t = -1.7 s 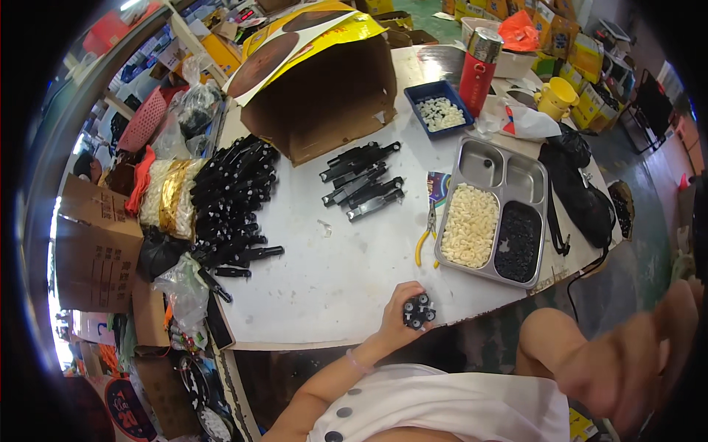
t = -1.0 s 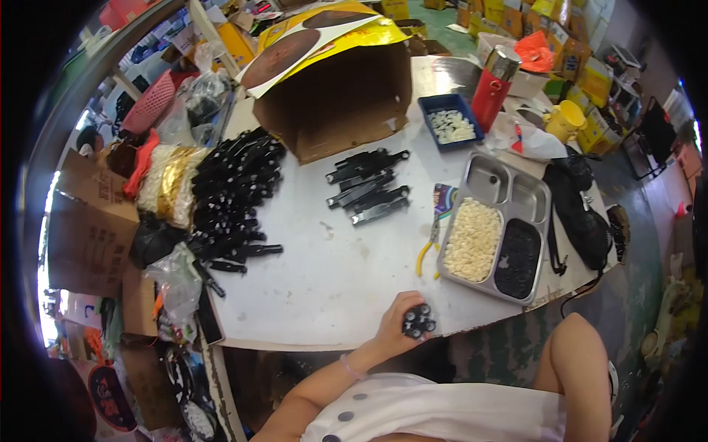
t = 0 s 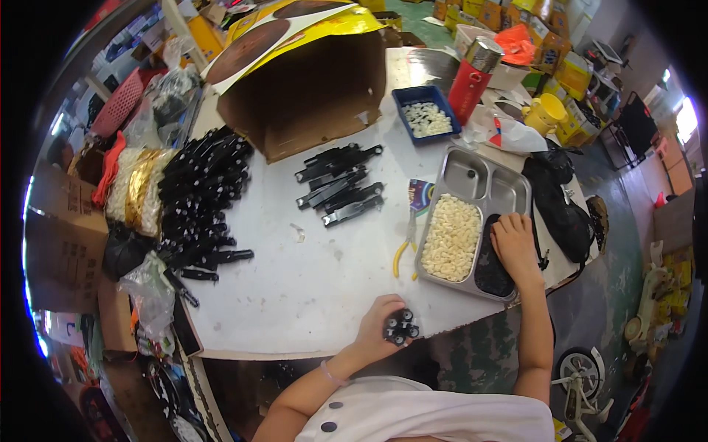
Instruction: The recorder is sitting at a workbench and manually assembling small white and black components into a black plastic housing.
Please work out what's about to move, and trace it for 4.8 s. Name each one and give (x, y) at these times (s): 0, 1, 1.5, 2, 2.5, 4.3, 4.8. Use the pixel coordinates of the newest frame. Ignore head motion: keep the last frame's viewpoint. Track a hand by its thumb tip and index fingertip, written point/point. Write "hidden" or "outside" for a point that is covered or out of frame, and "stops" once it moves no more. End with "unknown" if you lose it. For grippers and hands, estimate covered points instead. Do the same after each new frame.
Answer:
right hand: (495, 235)/(497, 229) (444, 316)/(427, 311) (497, 253)/(499, 245) (497, 259)/(501, 253) (480, 259)/(489, 254) (431, 321)/(414, 323) (429, 317)/(412, 324)

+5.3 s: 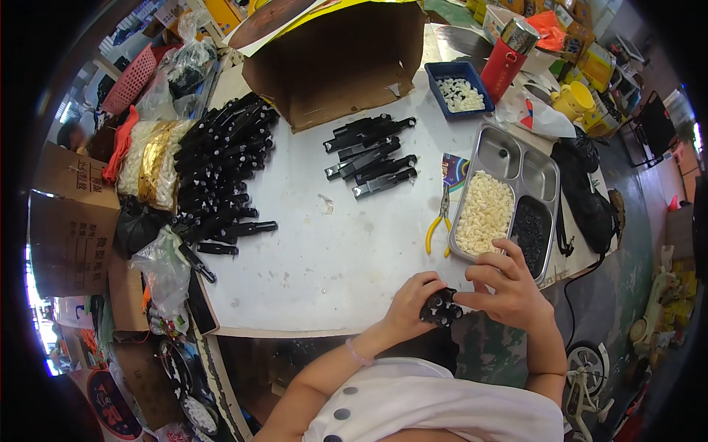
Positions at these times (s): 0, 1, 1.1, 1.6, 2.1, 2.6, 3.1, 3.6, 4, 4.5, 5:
right hand: (478, 289)/(461, 298) (522, 246)/(525, 240) (521, 245)/(525, 239) (519, 242)/(522, 234) (470, 315)/(471, 309) (480, 320)/(471, 318) (518, 273)/(514, 273) (521, 241)/(524, 235) (472, 312)/(473, 306) (458, 325)/(450, 318) (466, 317)/(451, 321)

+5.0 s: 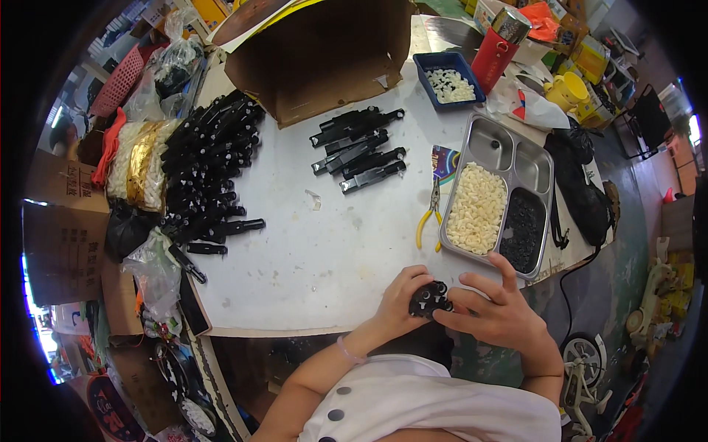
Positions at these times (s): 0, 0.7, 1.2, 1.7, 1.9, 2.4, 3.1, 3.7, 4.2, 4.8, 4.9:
right hand: (458, 313)/(442, 317) (491, 229)/(493, 218) (474, 233)/(479, 224) (470, 289)/(468, 279) (461, 305)/(463, 295) (444, 311)/(452, 302) (457, 329)/(456, 322) (475, 227)/(479, 219) (446, 294)/(453, 284) (462, 302)/(457, 292) (460, 310)/(457, 298)

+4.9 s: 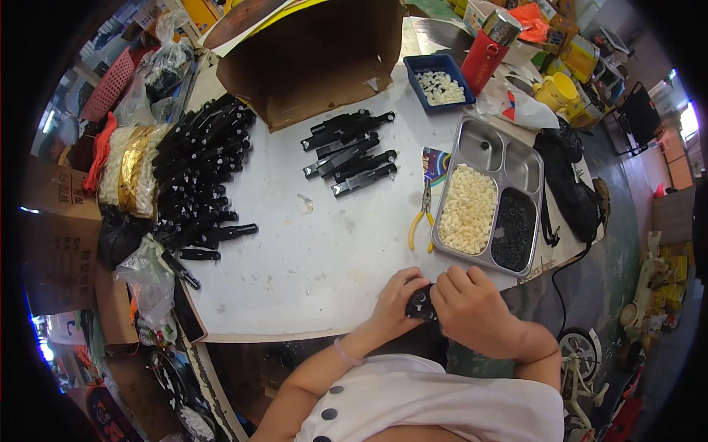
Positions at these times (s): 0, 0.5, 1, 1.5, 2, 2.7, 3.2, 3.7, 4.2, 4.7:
bundle of black plastic housings: (421, 304) (422, 300) (417, 304) (416, 307) (424, 300) (425, 301) (421, 300) (417, 295) (414, 291) (383, 158)
right hand: (454, 310)/(450, 299) (466, 227)/(471, 219) (419, 301)/(424, 290) (434, 313)/(433, 302) (464, 235)/(470, 227) (448, 316)/(449, 302) (428, 319)/(427, 308) (439, 316)/(436, 308) (447, 324)/(451, 318) unknown

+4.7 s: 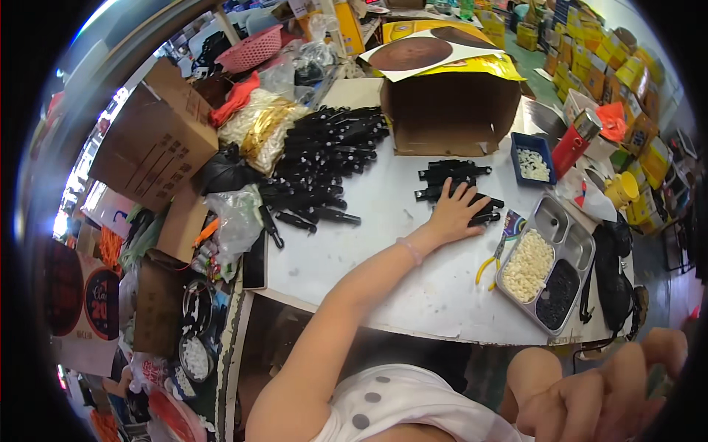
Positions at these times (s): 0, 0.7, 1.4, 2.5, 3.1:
bundle of black plastic housings: hidden (342, 234) (340, 209) (398, 275) (432, 307)
left hand: (480, 231)/(488, 198) (346, 235)/(349, 226) (344, 215)/(350, 201) (417, 287)/(401, 250) (449, 313)/(444, 287)

